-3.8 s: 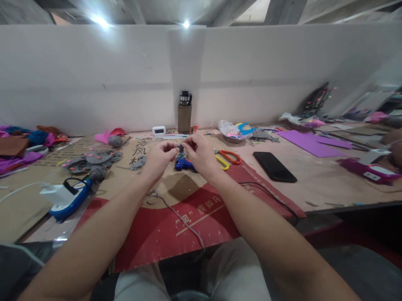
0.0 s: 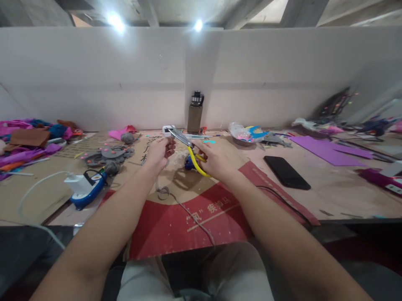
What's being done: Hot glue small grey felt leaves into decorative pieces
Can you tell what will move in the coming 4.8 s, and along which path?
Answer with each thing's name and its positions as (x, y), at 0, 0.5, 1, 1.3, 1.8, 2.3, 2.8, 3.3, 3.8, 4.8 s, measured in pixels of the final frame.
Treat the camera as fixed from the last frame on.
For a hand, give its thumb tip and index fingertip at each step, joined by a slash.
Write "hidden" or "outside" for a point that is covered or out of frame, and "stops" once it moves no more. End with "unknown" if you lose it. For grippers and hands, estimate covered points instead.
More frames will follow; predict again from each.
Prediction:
left hand: (173, 139)/(173, 139) (169, 135)/(169, 135) (166, 137)/(165, 137) (166, 137)/(164, 137) (165, 137)/(165, 136) (167, 136)/(164, 137) (168, 136)/(167, 137) (170, 137)/(166, 140) (167, 136)/(163, 134) (166, 136)/(161, 133)

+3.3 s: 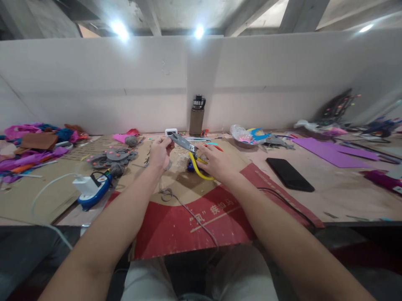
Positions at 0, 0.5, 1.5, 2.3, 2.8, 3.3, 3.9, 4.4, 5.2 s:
small grey felt piece: (173, 137) (172, 137) (172, 138) (197, 153) (189, 140) (176, 136) (177, 136) (176, 137) (170, 137)
scissors with yellow and red handles: (195, 153) (197, 152) (197, 152) (207, 143) (210, 141) (199, 151) stops
left hand: (173, 139)/(169, 142) (170, 139)/(167, 137) (169, 138)/(165, 136) (196, 150)/(193, 146) (193, 144)/(188, 145) (180, 141)/(176, 141) (181, 142)/(178, 142) (179, 141)/(176, 141) (173, 141)/(170, 141)
right hand: (197, 161)/(195, 146) (200, 158)/(197, 144) (200, 156)/(196, 144) (198, 147)/(203, 139) (203, 145)/(207, 136) (201, 157)/(198, 143) (201, 158)/(198, 143) (201, 158)/(197, 144) (200, 156)/(196, 147)

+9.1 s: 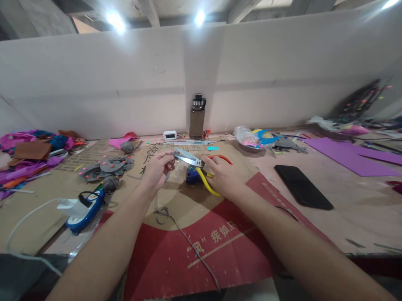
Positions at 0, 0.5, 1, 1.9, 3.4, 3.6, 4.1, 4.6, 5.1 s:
small grey felt piece: (175, 155) (175, 156) (172, 157) (172, 157) (198, 164) (186, 158) (169, 149) stops
scissors with yellow and red handles: (201, 166) (201, 166) (201, 166) (200, 171) (215, 160) (209, 159) (200, 170) stops
left hand: (177, 157)/(177, 155) (174, 158)/(170, 158) (170, 159)/(166, 159) (170, 159)/(167, 159) (198, 165)/(194, 173) (186, 159)/(182, 164) (170, 150)/(166, 155) stops
right hand: (205, 173)/(201, 159) (204, 171)/(201, 158) (205, 171)/(200, 159) (203, 174)/(200, 164) (201, 165)/(204, 154) (201, 166)/(202, 155) (201, 173)/(199, 162) stops

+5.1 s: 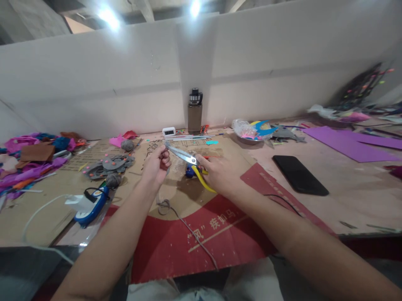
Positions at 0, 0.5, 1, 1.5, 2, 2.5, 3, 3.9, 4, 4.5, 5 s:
small grey felt piece: (167, 146) (167, 145) (168, 147) (170, 147) (185, 149) (197, 157) (191, 153) (170, 145) stops
scissors with yellow and red handles: (197, 166) (197, 165) (197, 166) (197, 165) (216, 152) (221, 150) (211, 149) (200, 161) stops
left hand: (167, 146)/(165, 151) (166, 146)/(165, 150) (167, 147)/(165, 152) (168, 147)/(168, 151) (183, 152)/(184, 150) (193, 156)/(194, 158) (190, 155)/(186, 159) (169, 146)/(168, 148) stops
right hand: (200, 168)/(197, 159) (201, 168)/(198, 159) (202, 170)/(198, 159) (202, 171)/(197, 163) (205, 149)/(202, 149) (199, 159)/(206, 147) (198, 158)/(201, 147) (202, 166)/(197, 155) stops

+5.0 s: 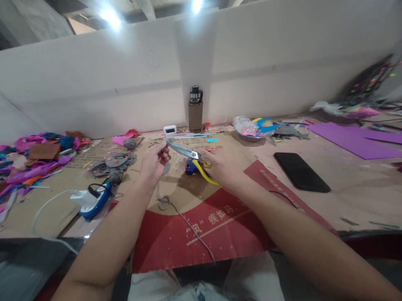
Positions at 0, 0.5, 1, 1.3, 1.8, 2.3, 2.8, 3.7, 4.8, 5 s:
small grey felt piece: (170, 143) (169, 144) (170, 146) (170, 145) (175, 146) (175, 148) (161, 142) (187, 155) stops
scissors with yellow and red handles: (198, 159) (197, 160) (197, 160) (199, 160) (226, 154) (228, 157) (233, 161) stops
left hand: (167, 143)/(164, 146) (167, 144)/(165, 147) (167, 146)/(165, 149) (168, 144)/(166, 147) (173, 146)/(172, 147) (176, 150)/(175, 148) (164, 141)/(161, 140) (187, 153)/(185, 158) (184, 153)/(181, 156) (184, 153)/(181, 157)
right hand: (202, 163)/(196, 152) (203, 163)/(199, 154) (207, 163)/(199, 154) (205, 164)/(198, 154) (227, 155)/(229, 153) (227, 155)/(229, 152) (181, 150)/(180, 145) (188, 154)/(193, 159) (186, 157)/(188, 156) (187, 156)/(191, 156)

